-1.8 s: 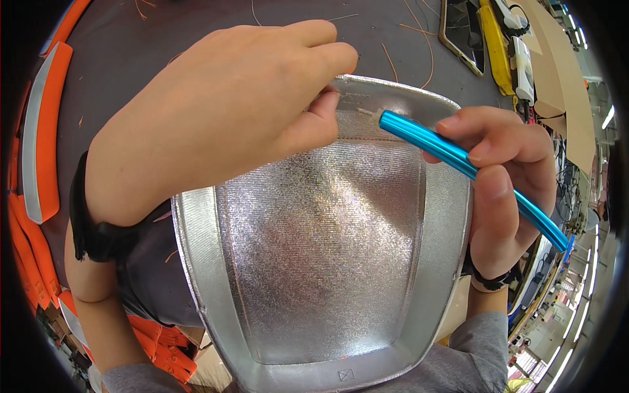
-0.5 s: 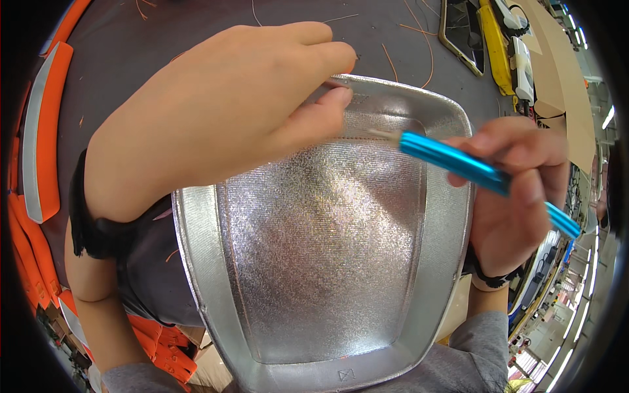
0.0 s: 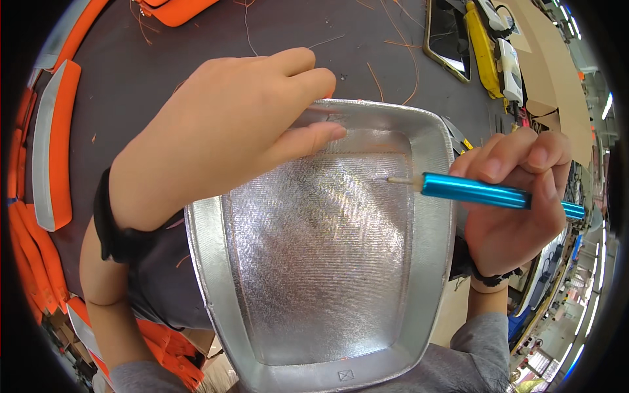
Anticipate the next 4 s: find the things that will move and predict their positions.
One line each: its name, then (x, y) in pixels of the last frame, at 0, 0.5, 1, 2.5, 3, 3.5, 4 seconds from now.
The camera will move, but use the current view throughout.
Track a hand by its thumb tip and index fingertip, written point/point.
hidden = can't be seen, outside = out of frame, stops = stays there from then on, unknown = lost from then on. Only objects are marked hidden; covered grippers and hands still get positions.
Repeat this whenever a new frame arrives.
silver-lined orange fabric tray: (320, 250) (332, 256) (334, 250) (315, 235) stops
metallic blue thread burner pen: (496, 196) (513, 221) (511, 218) (438, 151) stops
left hand: (318, 131)/(307, 102) (306, 129)/(337, 115) (313, 117)/(325, 107) (307, 121)/(330, 94) stops
right hand: (551, 178)/(533, 154) (564, 197)/(554, 176) (559, 192)/(547, 171) (463, 166)/(457, 137) (461, 164)/(456, 133) (460, 164)/(453, 139) (460, 166)/(453, 141)

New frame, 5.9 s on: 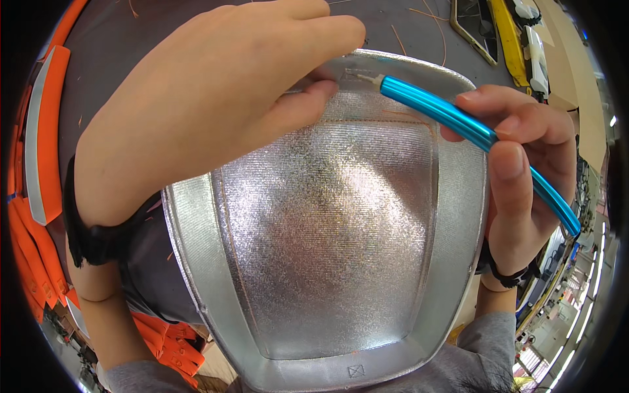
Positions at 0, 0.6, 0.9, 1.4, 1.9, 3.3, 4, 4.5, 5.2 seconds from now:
silver-lined orange fabric tray: (327, 228) (326, 229) (328, 224) (358, 235) (352, 236) (321, 229) (320, 226) stops
metallic blue thread burner pen: (484, 137) (481, 138) (480, 133) (528, 146) (541, 106) (528, 150) (525, 153) (521, 146) (499, 126)
left hand: (327, 93)/(352, 60) (331, 96)/(357, 65) (330, 91)/(353, 61) (323, 99)/(326, 64) (324, 82)/(318, 57) (313, 75)/(328, 50) (320, 78)/(334, 55) (311, 72)/(331, 47) (317, 78)/(331, 58)
right hand: (504, 157)/(500, 125) (497, 156)/(496, 124) (498, 150)/(495, 123) (568, 103)/(520, 99) (576, 93)/(551, 77) (587, 119)/(557, 135) (580, 119)/(551, 146) (581, 122)/(545, 139) (561, 124)/(524, 117)

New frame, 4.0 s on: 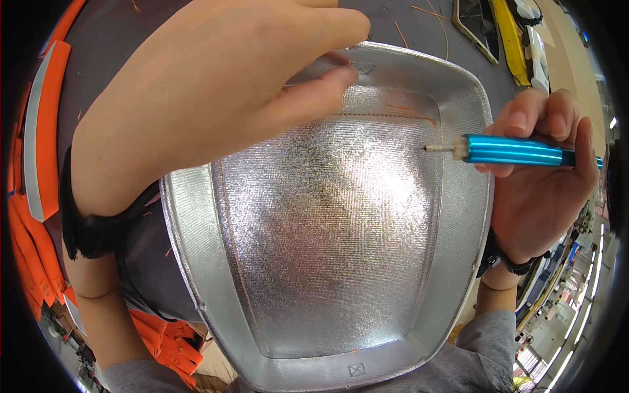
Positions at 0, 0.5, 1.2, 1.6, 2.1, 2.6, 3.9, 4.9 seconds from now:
metallic blue thread burner pen: (531, 152) (526, 146) (505, 126) (504, 127) (503, 127) (504, 127) (504, 129) (494, 123)
right hand: (583, 120)/(556, 146) (584, 123)/(550, 139) (566, 125)/(531, 117) (564, 126)/(531, 116) (561, 124)/(526, 114) (563, 127)/(528, 117) (561, 126)/(527, 121) (541, 136)/(507, 105)

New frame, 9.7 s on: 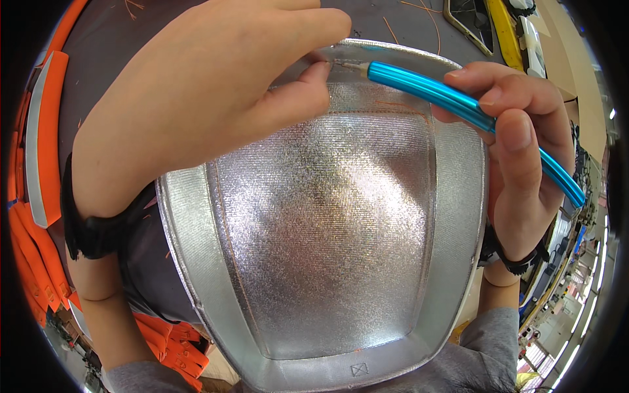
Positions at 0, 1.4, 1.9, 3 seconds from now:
metallic blue thread burner pen: (479, 114) (492, 119) (488, 117) (481, 112)
right hand: (521, 125)/(487, 97) (560, 114)/(517, 109) (557, 114)/(515, 109) (540, 121)/(495, 94)

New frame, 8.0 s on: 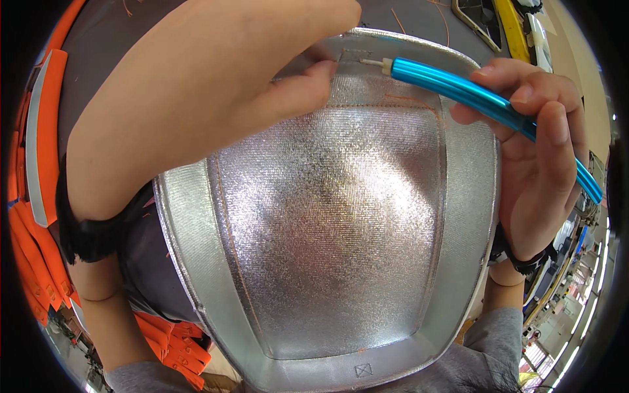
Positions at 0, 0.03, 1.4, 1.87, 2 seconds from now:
silver-lined orange fabric tray: (328, 218) (329, 217) (306, 139) (300, 103) (305, 97)
metallic blue thread burner pen: (500, 111) (502, 111) (566, 84) (530, 61) (528, 61)
left hand: (323, 75)/(340, 46) (324, 74)/(341, 45) outside outside (161, 14)/outside

